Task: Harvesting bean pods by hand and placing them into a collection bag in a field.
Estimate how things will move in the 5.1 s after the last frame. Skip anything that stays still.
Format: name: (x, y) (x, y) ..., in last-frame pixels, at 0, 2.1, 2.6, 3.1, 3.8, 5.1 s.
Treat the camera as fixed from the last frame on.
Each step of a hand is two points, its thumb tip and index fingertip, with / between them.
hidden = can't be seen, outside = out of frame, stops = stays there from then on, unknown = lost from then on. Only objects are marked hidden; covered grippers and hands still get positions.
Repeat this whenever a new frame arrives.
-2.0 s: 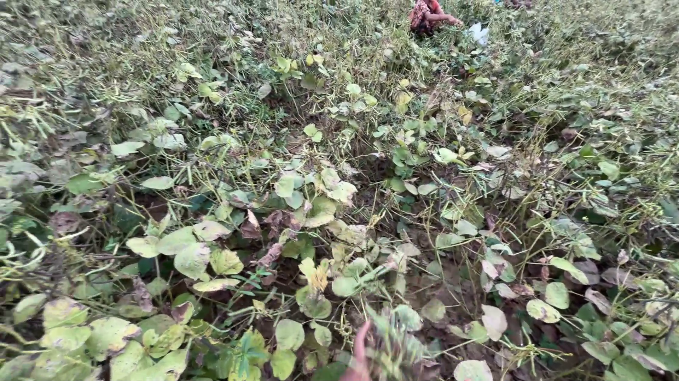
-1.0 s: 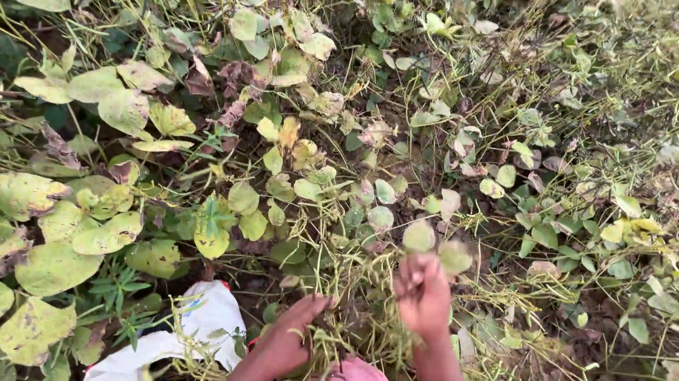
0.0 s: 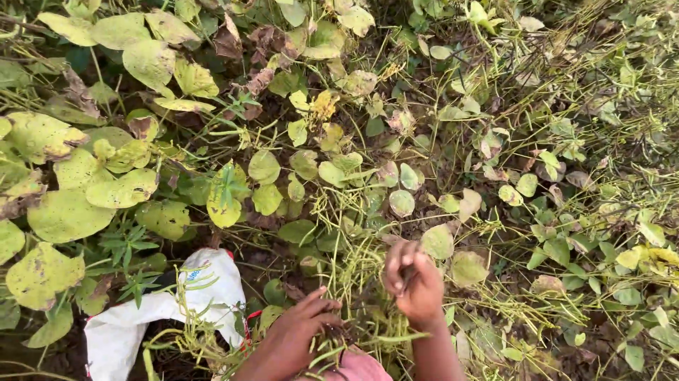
bunch of bean stems with green pods: (352, 312) (325, 276) (329, 299) (308, 303) (306, 296) (295, 283)
handful of dark bean pods: (406, 273) (356, 261) (373, 275) (369, 291) (364, 278) hidden
right hand: (397, 254)/(393, 264) (344, 258)/(342, 264) (357, 280)/(360, 280) (354, 300)/(363, 303) (352, 285)/(355, 275) (304, 308)/(311, 295)

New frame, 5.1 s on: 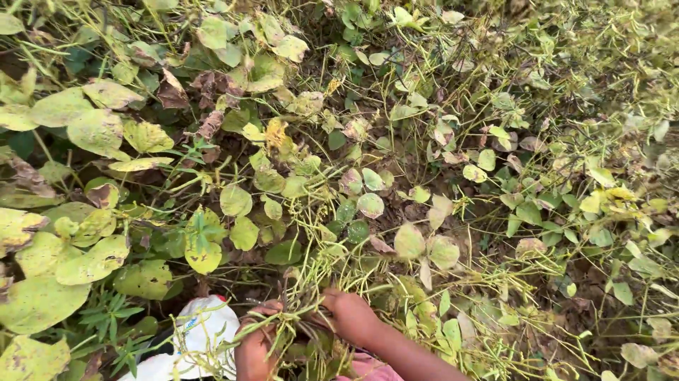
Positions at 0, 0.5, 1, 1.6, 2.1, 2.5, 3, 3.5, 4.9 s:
bunch of bean stems with green pods: (302, 302) (319, 301) (316, 306) (319, 303) (311, 285) (289, 279) hidden hidden (391, 189)
handful of dark bean pods: hidden hidden (348, 291) (364, 266) (407, 287) (364, 325) outside outside hidden
left hand: (269, 321)/(270, 313) (297, 321)/(302, 312) (299, 328)/(305, 313) (307, 329)/(313, 306) (293, 309)/(296, 287) (270, 322)/(273, 302) outside outside (358, 196)/(368, 176)

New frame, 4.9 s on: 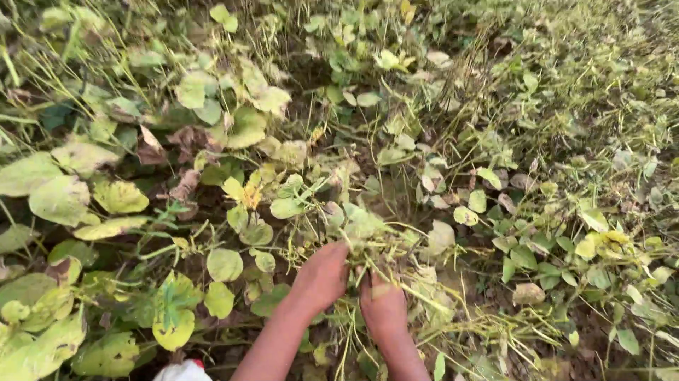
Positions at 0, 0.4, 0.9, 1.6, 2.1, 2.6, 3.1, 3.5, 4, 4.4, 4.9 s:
bunch of bean stems with green pods: (373, 252) (331, 292) (277, 354) outside outside outside outside outside outside (250, 375) (239, 378)
left hand: (337, 265)/(348, 243) (310, 305)/(313, 274) (274, 350)/(276, 318) outside/(283, 377) outside/(264, 371) (257, 376)/(264, 367) outside/(253, 377) outside/(254, 373) (271, 374)/(279, 363) (259, 353)/(260, 348) (253, 356)/(257, 353)
right hand: (364, 281)/(370, 277) (341, 346)/(334, 326) outside/(314, 375) outside outside outside outside outside outside (317, 373)/(312, 373) outside

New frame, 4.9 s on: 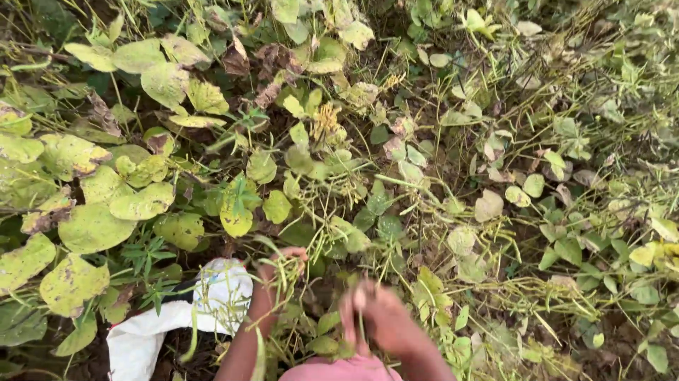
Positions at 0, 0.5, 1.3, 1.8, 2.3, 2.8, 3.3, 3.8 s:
bunch of bean stems with green pods: (284, 275) (298, 286) (291, 272) (287, 271) (301, 276) (294, 270) (316, 271) (311, 267)
handful of dark bean pods: (362, 312) (343, 308) (318, 303) (330, 314) (342, 290) (366, 321) (364, 317) hidden
left hand: (299, 261)/(303, 260) (306, 278)/(312, 268) (300, 258)/(307, 256) (290, 259)/(303, 255) (303, 264)/(311, 259) (297, 256)/(305, 253) (302, 273)/(316, 254) (300, 274)/(312, 247)
right hand: (344, 296)/(343, 312) (309, 297)/(304, 288) (311, 302)/(316, 300) (321, 314)/(323, 317) (327, 286)/(322, 292) (359, 327)/(358, 328) (354, 308)/(343, 301) unknown

